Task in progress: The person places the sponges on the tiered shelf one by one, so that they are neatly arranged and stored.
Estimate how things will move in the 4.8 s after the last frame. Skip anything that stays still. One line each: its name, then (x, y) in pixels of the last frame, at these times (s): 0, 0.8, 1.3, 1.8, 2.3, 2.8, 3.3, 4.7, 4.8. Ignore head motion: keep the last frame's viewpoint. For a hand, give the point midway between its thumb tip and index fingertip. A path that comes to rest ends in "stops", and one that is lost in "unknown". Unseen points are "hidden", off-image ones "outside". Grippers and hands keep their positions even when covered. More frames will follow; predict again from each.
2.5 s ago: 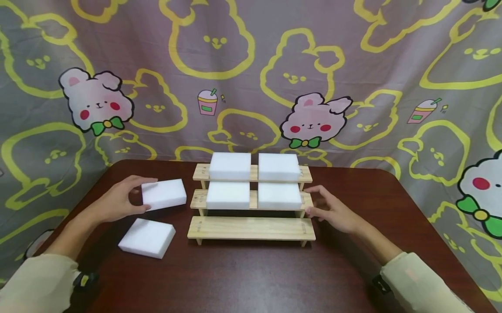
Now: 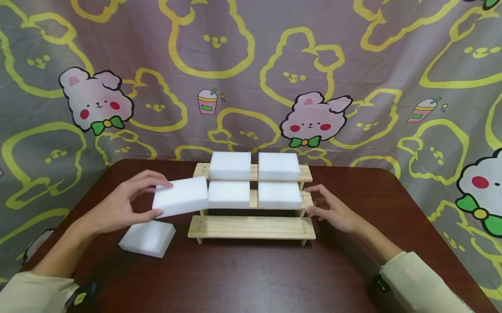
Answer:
white rectangular sponge: (181, 197) (203, 198) (212, 197) (223, 202) (236, 209) (249, 216) (262, 224) (274, 232) (275, 232)
left hand: (167, 201) (189, 204) (197, 203) (207, 206) (220, 213) (233, 218) (246, 227) (261, 238) (261, 238)

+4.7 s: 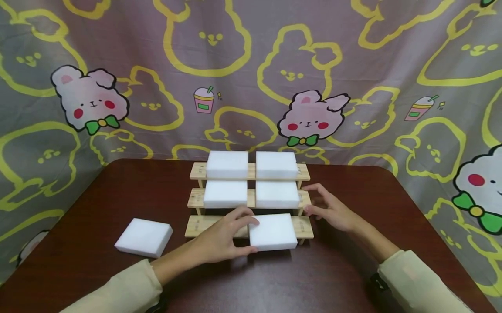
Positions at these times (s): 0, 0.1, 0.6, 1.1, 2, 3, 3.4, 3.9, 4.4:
white rectangular sponge: (272, 232) (273, 232) (273, 232) (274, 227) (277, 223) stops
left hand: (259, 238) (259, 238) (258, 238) (259, 235) (262, 227) (249, 228) (234, 227) (209, 216) (188, 212)

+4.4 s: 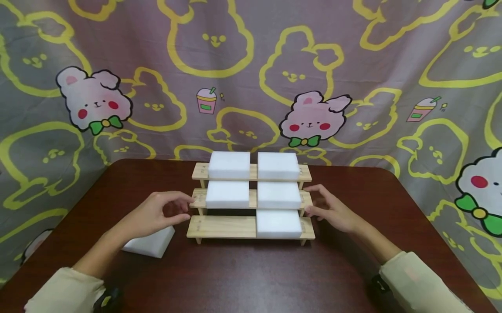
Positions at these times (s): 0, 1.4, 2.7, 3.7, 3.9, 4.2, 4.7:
white rectangular sponge: (149, 241) (150, 230) (158, 219) (162, 205) (161, 204) (161, 205) (165, 208)
left hand: (191, 212) (167, 213) (155, 224) (152, 209) (152, 208) (151, 209) (155, 213)

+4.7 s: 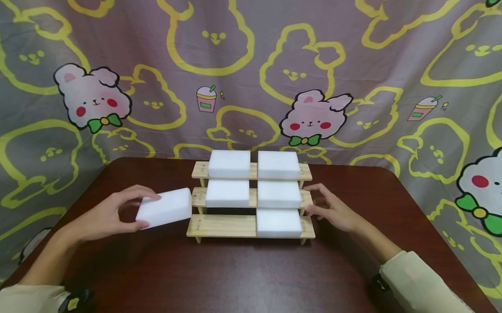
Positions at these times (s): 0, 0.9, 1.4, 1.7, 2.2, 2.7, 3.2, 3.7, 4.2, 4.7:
white rectangular sponge: (165, 208) (181, 221) (200, 226) (211, 229) (219, 229) (221, 229) (221, 230) (222, 228) (224, 224) (224, 221)
left hand: (155, 212) (171, 224) (190, 230) (201, 233) (211, 234) (212, 236) (209, 236) (208, 234) (209, 230) (209, 226)

